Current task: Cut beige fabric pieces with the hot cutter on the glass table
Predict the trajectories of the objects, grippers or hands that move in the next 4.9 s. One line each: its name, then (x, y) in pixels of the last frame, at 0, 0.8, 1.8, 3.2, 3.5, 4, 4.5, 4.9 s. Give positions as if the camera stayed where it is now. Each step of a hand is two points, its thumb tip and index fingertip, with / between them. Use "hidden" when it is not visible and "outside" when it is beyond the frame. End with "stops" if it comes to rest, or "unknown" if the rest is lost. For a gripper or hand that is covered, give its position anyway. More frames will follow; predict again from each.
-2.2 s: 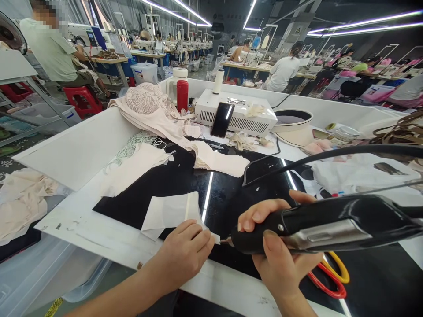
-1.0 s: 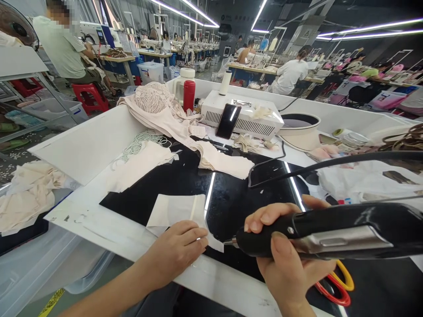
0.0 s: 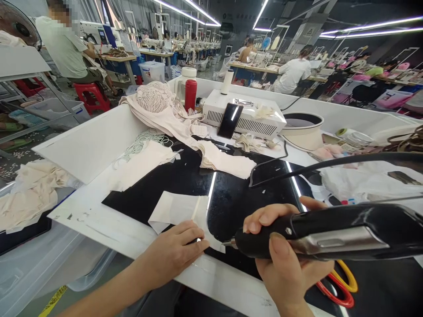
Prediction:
black handheld hot cutter: (334, 233) (306, 218) (306, 233) (308, 184) (299, 179) (282, 177) (281, 178) (277, 184)
beige fabric piece: (182, 211) (182, 212) (182, 211) (199, 220) (192, 226) stops
left hand: (202, 246)/(211, 246) (202, 246)/(209, 246) (201, 247)/(211, 246) (196, 229)/(205, 225) (207, 216)/(226, 203) (208, 225)/(228, 211) stops
right hand: (269, 226)/(303, 201) (253, 212)/(283, 189) (254, 227)/(284, 199) (269, 181)/(299, 165) (263, 177)/(282, 170) (252, 178)/(266, 178) (250, 179)/(263, 177) (243, 186)/(259, 177)

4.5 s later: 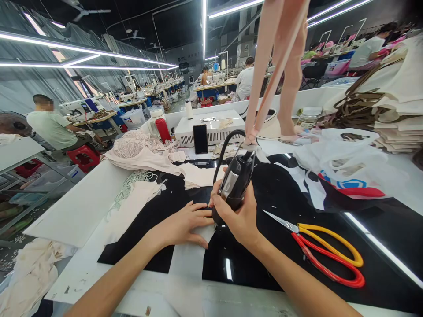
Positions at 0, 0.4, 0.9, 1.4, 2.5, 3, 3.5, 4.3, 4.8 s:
black handheld hot cutter: (235, 183) (232, 189) (232, 192) (230, 195) (230, 188) (241, 192) (252, 203) (205, 182) (205, 186)
beige fabric piece: (188, 258) (189, 258) (189, 261) (189, 260) (192, 255) (192, 255) (192, 260) (189, 266) (188, 268)
left hand: (208, 247)/(220, 228) (208, 251)/(221, 228) (206, 253)/(218, 232) (209, 256)/(220, 229) (189, 255)/(202, 244) (193, 229)/(200, 225) (193, 235)/(199, 235) (192, 240)/(200, 236) (192, 241)/(199, 237)
right hand: (211, 193)/(223, 186) (207, 201)/(219, 188) (205, 206)/(217, 190) (204, 209)/(214, 189) (208, 200)/(220, 190) (217, 203)/(229, 192) (225, 212)/(238, 191) (186, 189)/(199, 170) (187, 193)/(199, 174)

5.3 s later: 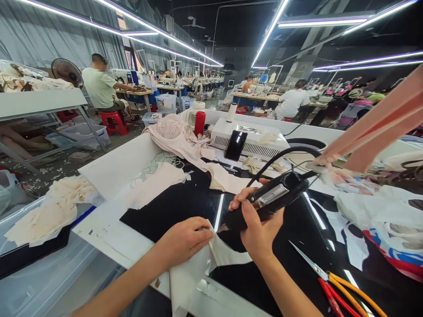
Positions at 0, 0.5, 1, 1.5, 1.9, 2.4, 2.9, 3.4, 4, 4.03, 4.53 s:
black handheld hot cutter: (270, 200) (271, 203) (300, 216) (283, 212) (280, 213) (294, 221) (343, 247) (331, 242) (315, 233) (313, 233) (306, 232)
beige fabric piece: (200, 262) (200, 260) (205, 263) (203, 267) (202, 268) (203, 268) (195, 243) (192, 244) stops
left hand: (211, 239)/(216, 239) (209, 239)/(215, 237) (218, 246)/(222, 244) (215, 250)/(221, 249) (213, 251)/(221, 250) (214, 252)/(220, 250) (228, 259)/(232, 259) (223, 265)/(231, 264) stops
right hand: (241, 197)/(261, 183) (242, 199)/(262, 184) (257, 208)/(280, 192) (243, 207)/(265, 190) (243, 208)/(263, 192) (250, 214)/(272, 198) (280, 232)/(309, 214) (268, 228)/(295, 209) (261, 221)/(287, 205) (260, 221)/(286, 204) (256, 219)/(281, 202)

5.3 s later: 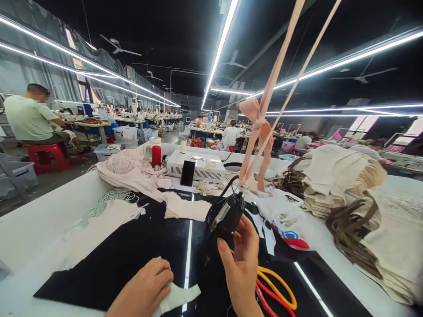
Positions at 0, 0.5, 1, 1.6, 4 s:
black handheld hot cutter: (226, 222) (262, 223) stops
beige fabric piece: (171, 298) (159, 271) (185, 206) (186, 210) (190, 210)
left hand: (167, 283)/(173, 287) (168, 235)/(164, 243) unknown
right hand: (222, 239)/(237, 223) (164, 297)/(159, 282) (199, 203)/(195, 203) (199, 205)/(197, 200) outside

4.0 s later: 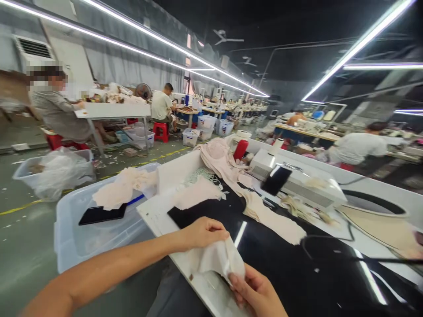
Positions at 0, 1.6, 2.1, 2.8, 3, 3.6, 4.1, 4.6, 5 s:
beige fabric piece: (221, 258) (234, 243) (235, 249) stops
left hand: (236, 238)/(227, 246) (246, 278)/(257, 279) (256, 304)/(258, 301) (262, 298)/(261, 305) (266, 300)/(263, 303) (263, 291)/(264, 295) (257, 294)/(264, 304) (258, 303)/(262, 303) (257, 303)/(262, 299)

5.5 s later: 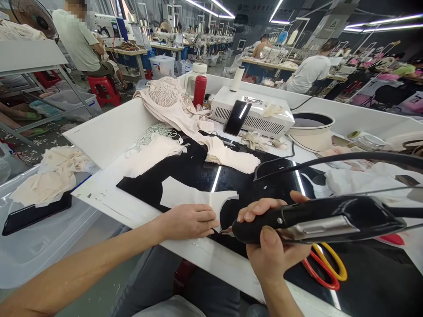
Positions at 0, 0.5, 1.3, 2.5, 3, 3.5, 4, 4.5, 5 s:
black handheld hot cutter: (315, 223) (319, 222) (310, 219) (315, 220) (315, 220) (310, 214) (312, 193) (300, 190) (295, 190)
beige fabric piece: (194, 197) (194, 197) (194, 197) (194, 197) (194, 197) (192, 199) (188, 200) stops
left hand: (214, 231)/(219, 225) (213, 231)/(218, 225) (214, 230)/(218, 225) (213, 230)/(218, 225) (213, 230)/(219, 225) (213, 235)/(216, 231) (232, 224)/(232, 226) (238, 214)/(231, 222) (236, 210)/(231, 216)
right hand: (258, 219)/(295, 195) (264, 218)/(301, 194) (260, 216)/(295, 192) (262, 217)/(298, 193) (261, 216)/(297, 193) (268, 209)/(306, 188) (289, 190)/(319, 179) (280, 190)/(304, 190) (278, 191)/(301, 189)

